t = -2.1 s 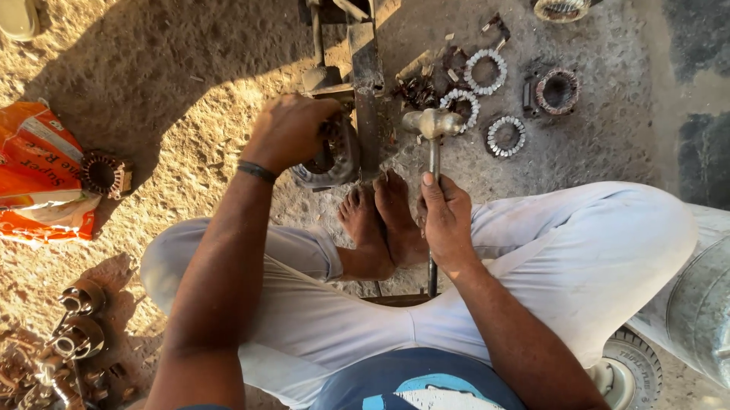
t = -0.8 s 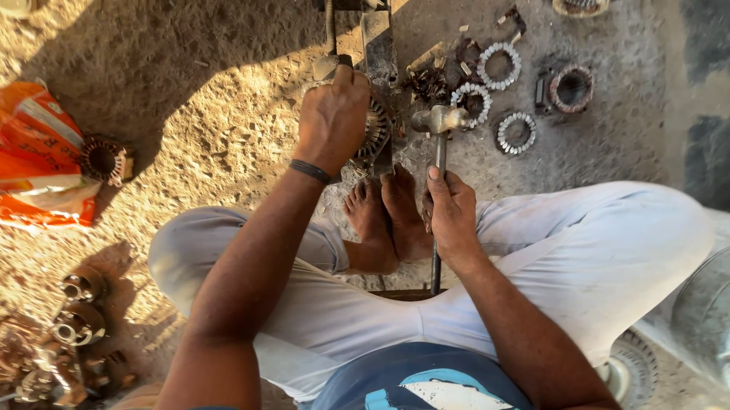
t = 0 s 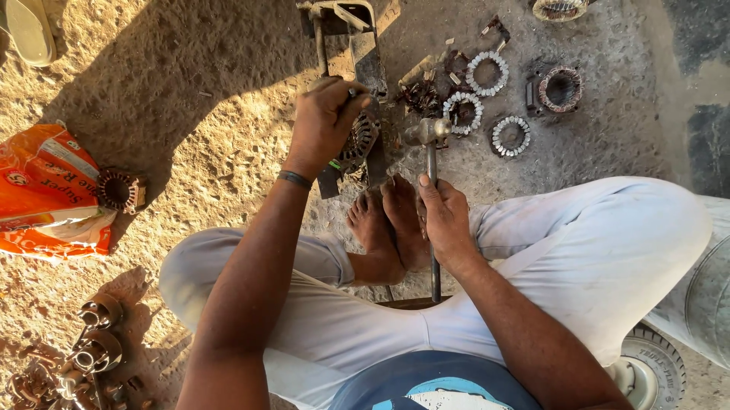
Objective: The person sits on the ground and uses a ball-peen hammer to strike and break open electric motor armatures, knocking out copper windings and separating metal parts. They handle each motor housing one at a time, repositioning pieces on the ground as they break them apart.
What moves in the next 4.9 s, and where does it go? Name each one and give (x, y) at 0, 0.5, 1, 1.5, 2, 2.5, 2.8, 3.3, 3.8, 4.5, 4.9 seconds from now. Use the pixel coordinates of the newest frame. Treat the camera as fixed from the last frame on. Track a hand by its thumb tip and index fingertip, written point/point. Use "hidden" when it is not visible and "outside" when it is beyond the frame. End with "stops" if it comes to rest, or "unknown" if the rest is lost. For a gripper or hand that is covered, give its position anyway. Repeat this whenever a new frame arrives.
ball-peen hammer: (431, 163) (430, 162) (414, 135) (421, 135) (422, 135) (432, 122) (421, 133) (433, 131) (418, 141) (432, 134) (424, 138)
short steel punch: (354, 92) (367, 108) (366, 99) (355, 81) (372, 110) (375, 101) (373, 102) (366, 99) (376, 109) (372, 95) (373, 107)
left hand: (368, 96)/(366, 92) (374, 113)/(372, 106) (371, 112)/(371, 106) (370, 93)/(372, 87) (378, 114)/(381, 103) (377, 109)/(378, 103) (377, 109)/(374, 110) (375, 110)/(376, 105) (380, 119)/(375, 117) (380, 106)/(373, 112) (381, 117)/(379, 112)
right hand: (425, 179)/(422, 203) (421, 178)/(420, 202) (413, 159)/(410, 178) (419, 158)/(415, 181) (417, 157)/(417, 179) (423, 150)/(416, 164) (417, 153)/(418, 178) (427, 150)/(422, 172) (412, 159)/(417, 182) (425, 155)/(420, 173) (418, 158)/(418, 179)

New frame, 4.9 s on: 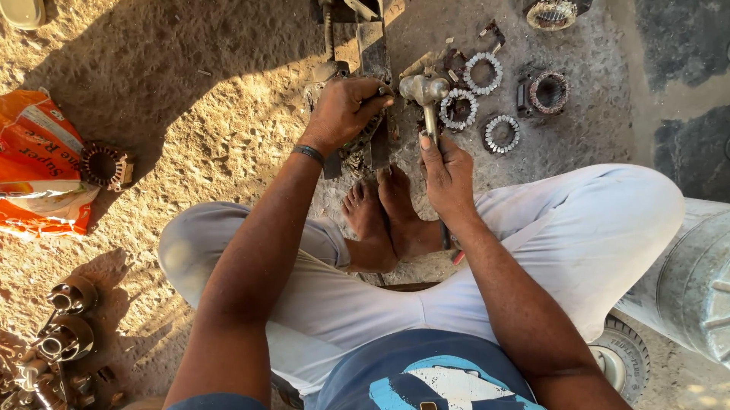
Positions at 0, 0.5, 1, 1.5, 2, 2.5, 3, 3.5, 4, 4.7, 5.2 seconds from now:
ball-peen hammer: (430, 122) (423, 123) (411, 126) (416, 125) (445, 118) (440, 123) (433, 121) (437, 122) (429, 124) stops
short steel punch: (381, 91) (379, 96) (375, 93) (372, 90) (368, 87) (366, 94) (380, 101) (400, 102) (383, 110) (364, 90) (369, 96)
left hand: (389, 101)/(386, 97) (386, 105)/(381, 103) (384, 104)/(385, 101) (381, 104)/(381, 101) (383, 98)/(379, 95) (377, 106)/(375, 101) (384, 112)/(378, 111) (402, 110)/(391, 109) (388, 120)/(379, 117) (372, 102)/(373, 97) (376, 108)/(374, 104)
right hand: (424, 140)/(421, 162) (420, 143)/(416, 163) (414, 145)/(412, 163) (415, 145)/(414, 169) (442, 136)/(431, 160) (434, 141)/(428, 163) (426, 144)/(422, 163) (433, 141)/(425, 162) (424, 144)/(422, 166) stops

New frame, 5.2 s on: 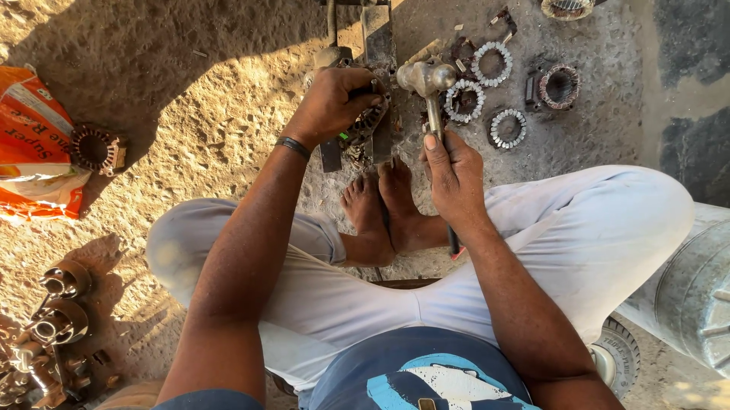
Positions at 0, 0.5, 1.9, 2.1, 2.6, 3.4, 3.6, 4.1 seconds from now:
ball-peen hammer: (433, 116) (418, 104) (444, 133) (434, 138) (433, 141) (432, 138) (432, 109) (419, 79)
short steel punch: (372, 85) (383, 91) (333, 39) (344, 49) (349, 44) (364, 53) stops
left hand: (379, 98)/(377, 94) (383, 100)/(386, 97) (351, 50)/(348, 43) (354, 55)/(349, 47) (359, 54)/(355, 44) (366, 61)/(364, 46) (363, 63)/(363, 51) (358, 67)/(362, 57)
right hand: (429, 136)/(424, 160) (419, 126)/(415, 144) (435, 156)/(433, 175) (422, 160)/(426, 178) (416, 162)/(421, 179) (415, 161)/(421, 175) (422, 134)/(420, 153) (413, 108)/(406, 128)

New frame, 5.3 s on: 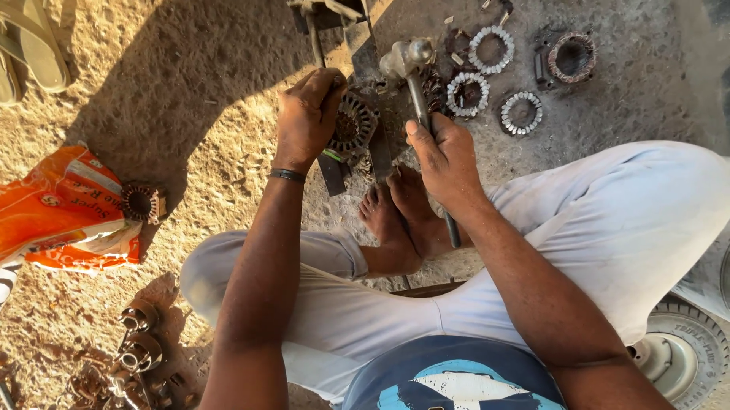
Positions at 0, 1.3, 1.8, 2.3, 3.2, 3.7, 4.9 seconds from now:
ball-peen hammer: (419, 100) (393, 117) (407, 110) (402, 118) (381, 112) (420, 103) (390, 130)
short steel punch: (338, 81) (344, 89) (341, 83) (353, 93) (329, 74) (315, 62) (334, 90)
left hand: (343, 86)/(341, 78) (343, 94)/(345, 92) (347, 89)/(348, 81) (350, 96)/(359, 85) (345, 86)/(349, 83) (330, 58)/(327, 56) (341, 95)/(340, 83)
right hand: (409, 124)/(412, 143) (390, 141)/(394, 157) (401, 132)/(403, 148) (396, 141)/(400, 153) (385, 135)/(391, 149) (411, 124)/(414, 143) (387, 150)/(391, 164)

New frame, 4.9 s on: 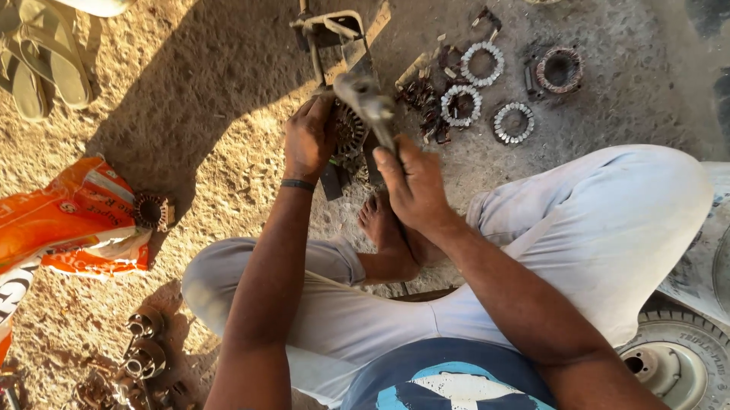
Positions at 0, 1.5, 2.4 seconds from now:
short steel punch: (332, 100) (304, 81) (327, 100)
left hand: (338, 105)/(338, 93) (317, 89)/(321, 84) (328, 104)/(330, 90)

